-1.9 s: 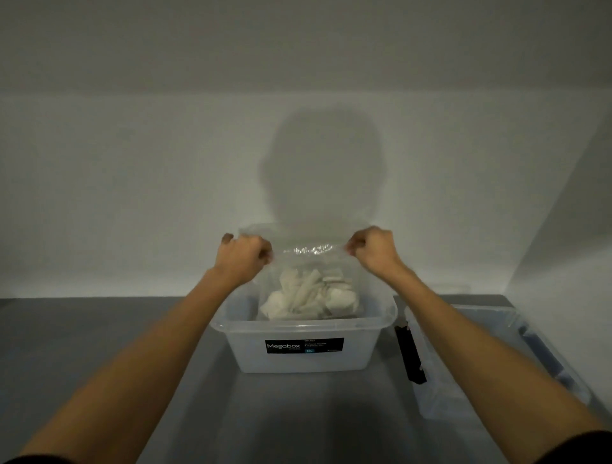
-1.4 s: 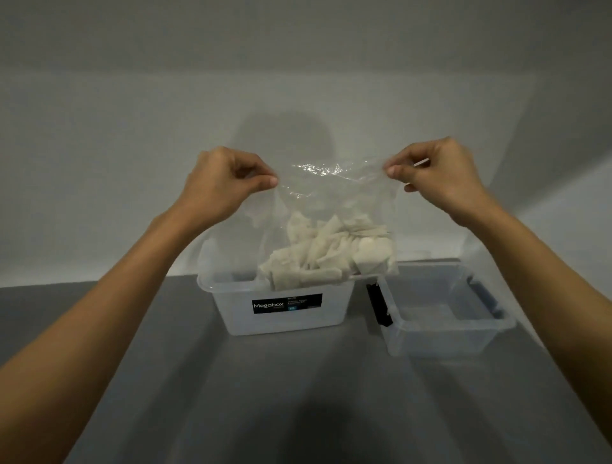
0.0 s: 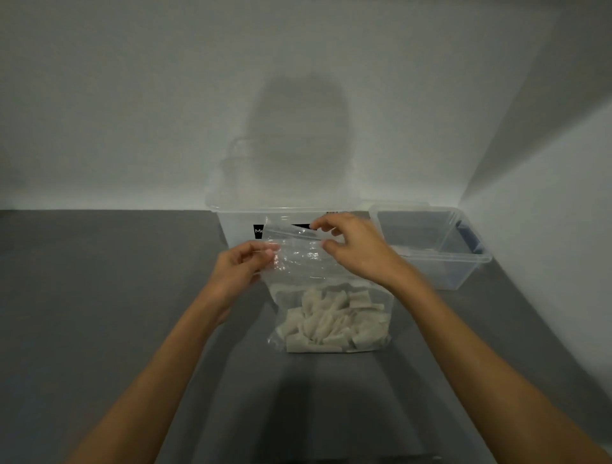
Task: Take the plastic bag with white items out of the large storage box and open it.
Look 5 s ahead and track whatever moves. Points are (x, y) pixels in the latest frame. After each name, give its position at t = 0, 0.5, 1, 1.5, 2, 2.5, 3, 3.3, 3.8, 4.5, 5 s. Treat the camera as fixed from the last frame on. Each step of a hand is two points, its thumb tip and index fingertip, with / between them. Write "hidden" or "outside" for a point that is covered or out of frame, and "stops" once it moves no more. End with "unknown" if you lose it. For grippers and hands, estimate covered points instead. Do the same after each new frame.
clear zip bag of white sachets: (330, 301) (325, 305) (327, 305) (329, 321) (326, 323) (332, 319) (327, 316) (324, 317) (325, 309) (334, 317) (337, 319)
left hand: (273, 253)/(278, 249) (284, 230)/(287, 233) (278, 227)/(271, 229) (312, 261)/(310, 270) (302, 264)/(305, 277) (305, 284)/(305, 299) (304, 268)/(325, 251) (303, 276)/(317, 245) (343, 232)/(338, 231) (331, 224)/(313, 235) (348, 229)/(341, 218)
right hand: (324, 239)/(310, 225) (316, 241)/(315, 242) (321, 231)/(320, 237) (315, 272)/(309, 262) (313, 267)/(305, 266) (333, 237)/(322, 235) (326, 235)/(325, 231) (340, 283)/(328, 258) (359, 278)/(357, 274) (409, 291)/(420, 249) (363, 240)/(364, 252)

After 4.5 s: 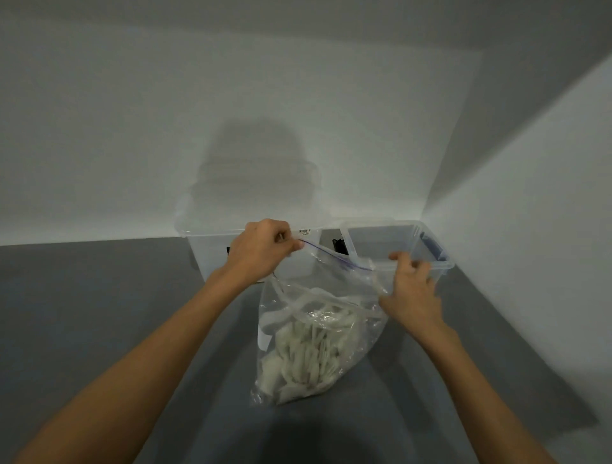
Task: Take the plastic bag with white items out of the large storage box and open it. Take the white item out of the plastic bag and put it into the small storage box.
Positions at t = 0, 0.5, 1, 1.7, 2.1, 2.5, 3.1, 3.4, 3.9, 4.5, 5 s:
clear zip bag of white sachets: (314, 333) (316, 334) (323, 344) (308, 336) (304, 336) (302, 345) stops
white tea bag sachet: hidden hidden hidden hidden hidden hidden hidden hidden hidden (280, 284) (268, 295)
left hand: (304, 240)/(288, 252) (321, 244)/(314, 234) (284, 312)/(289, 305) (262, 334)/(263, 302) (271, 347)/(265, 308) (271, 358)/(274, 320) (274, 364)/(270, 322) (281, 319)/(283, 309) (286, 291)/(292, 285) (284, 291)/(285, 292) (273, 300)/(276, 294)
right hand: (383, 300)/(390, 259) (336, 254)/(338, 266) (344, 311)/(351, 318) (325, 296)/(325, 292) (346, 315)/(322, 295) (336, 334)/(320, 302) (341, 336)/(314, 306) (335, 312)/(314, 298) (318, 306)/(318, 303) (317, 270)/(308, 272) (289, 310)/(287, 308)

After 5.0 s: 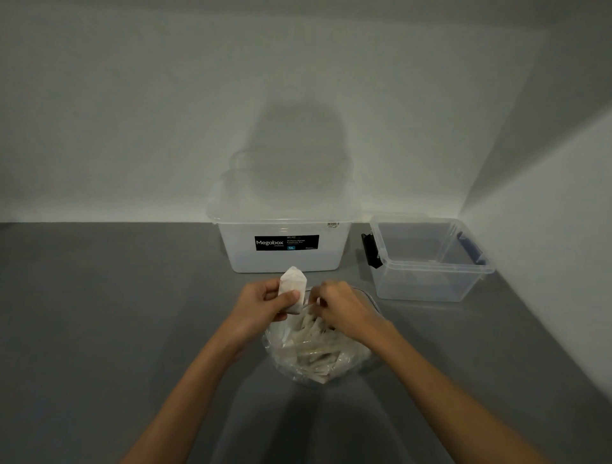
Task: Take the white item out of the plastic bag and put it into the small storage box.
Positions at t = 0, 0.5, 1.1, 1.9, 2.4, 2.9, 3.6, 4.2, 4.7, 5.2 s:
white tea bag sachet: (293, 288) (317, 254) (471, 184) (424, 243) (417, 245) (411, 238) hidden hidden hidden hidden
white tea bag sachet: hidden (362, 255) (457, 214) (415, 258) (408, 259) (397, 255) (396, 255) (396, 251) (395, 255) (394, 256)
left hand: (298, 293)/(301, 288) (316, 262)/(311, 270) (437, 199)/(434, 204) (398, 251)/(399, 252) (399, 243)/(393, 245) (386, 233)/(385, 236) (381, 234)/(382, 237) (386, 245)/(382, 239) (386, 234)/(384, 235) (384, 231)/(385, 234)
right hand: (313, 304)/(311, 301) (378, 250)/(370, 244) (473, 206)/(465, 205) (421, 246)/(416, 245) (409, 246)/(408, 249) (404, 247)/(405, 251) (407, 241)/(402, 241) stops

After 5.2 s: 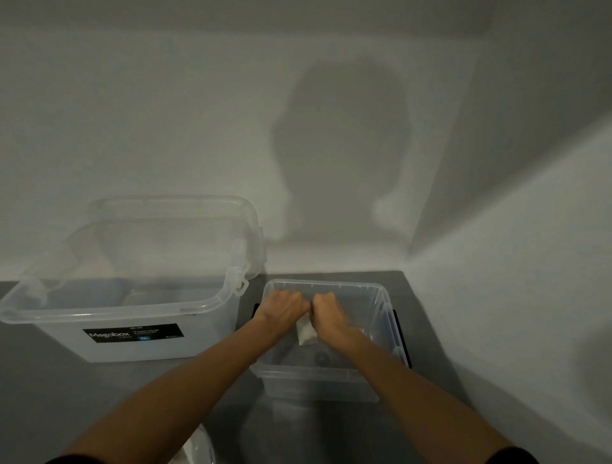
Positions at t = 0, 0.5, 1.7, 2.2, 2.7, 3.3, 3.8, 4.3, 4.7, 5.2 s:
white tea bag sachet: hidden (281, 330) (281, 330) (273, 342) (274, 334) (285, 305) (294, 314) (298, 324) (301, 331) (303, 330)
white tea bag sachet: (306, 330) (305, 329) (303, 317) (298, 312) (298, 312) (298, 312) (315, 349) (322, 352) (319, 356) (319, 359)
left hand: (287, 302)/(292, 302) (289, 291)/(293, 289) (279, 284)/(293, 270) (277, 284)/(292, 271) (268, 283)/(290, 268) (285, 295)/(289, 292) (290, 295)/(296, 292) (295, 312)/(298, 301) (292, 328)/(292, 323) (290, 315)/(295, 305)
right hand: (319, 311)/(315, 312) (315, 315)/(319, 309) (310, 327)/(311, 329) (293, 346)/(290, 334) (292, 336)/(293, 338) (315, 310)/(305, 313) (324, 353)/(320, 344) (334, 365)/(316, 337) (330, 357)/(326, 349) (329, 357)/(328, 355)

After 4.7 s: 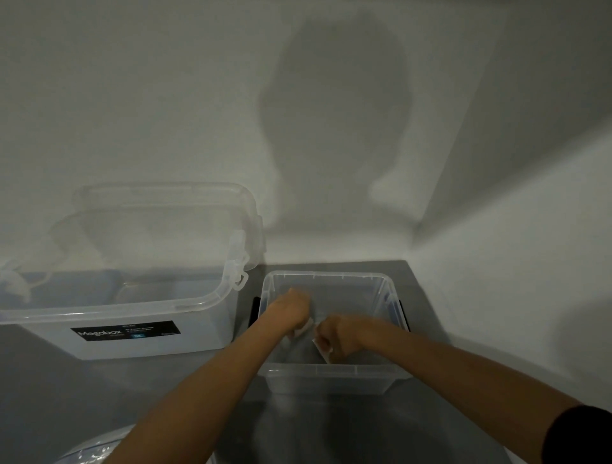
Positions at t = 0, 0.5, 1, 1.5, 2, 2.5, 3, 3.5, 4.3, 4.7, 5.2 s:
white tea bag sachet: (304, 326) (306, 325) (306, 316) hidden hidden hidden (288, 317) stops
white tea bag sachet: (322, 350) (323, 353) (335, 331) (314, 326) (310, 315) stops
left hand: (294, 322)/(294, 317) (292, 308)/(297, 297) (296, 302)/(300, 293) (290, 301)/(296, 292) (289, 298)/(296, 291) (288, 302)/(294, 295) (300, 288)/(294, 280) (268, 316)/(266, 310) outside outside (99, 456)/(109, 434)
right hand: (334, 352)/(329, 343) (333, 351)/(332, 348) (327, 318)/(321, 317) (320, 318)/(316, 313) (319, 310)/(312, 309) (319, 308)/(314, 312) (326, 309)/(329, 303) (297, 290)/(298, 295) outside outside outside/(129, 436)

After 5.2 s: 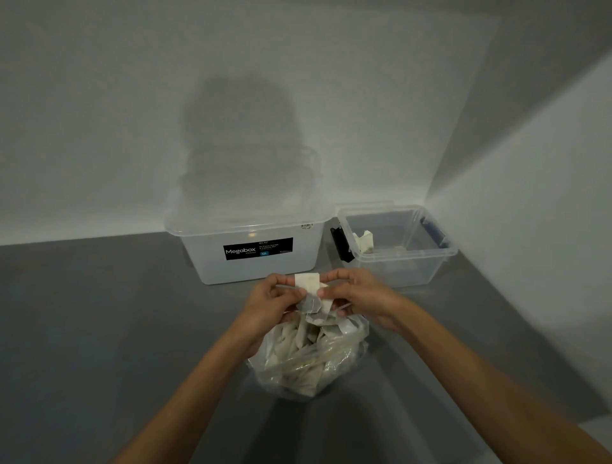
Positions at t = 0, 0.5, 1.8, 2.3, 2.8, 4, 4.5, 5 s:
white tea bag sachet: (306, 284) (307, 295) (399, 206) (380, 237) (384, 240) (383, 238) (382, 237) (412, 224)
white tea bag sachet: (325, 301) (340, 297) (424, 210) (395, 233) (390, 241) (389, 240) (393, 236) (420, 201)
left hand: (304, 291)/(300, 285) (302, 289)/(307, 272) (397, 195)/(397, 195) (372, 219)/(377, 222) (371, 228)/(372, 229) (370, 229)/(369, 226) (371, 219)/(367, 222) (412, 203)/(409, 205)
right hand: (317, 295)/(314, 284) (323, 283)/(313, 274) (411, 196)/(407, 189) (401, 219)/(396, 223) (391, 226)/(385, 228) (395, 228)/(391, 230) (397, 220)/(390, 224) (416, 184)/(414, 184)

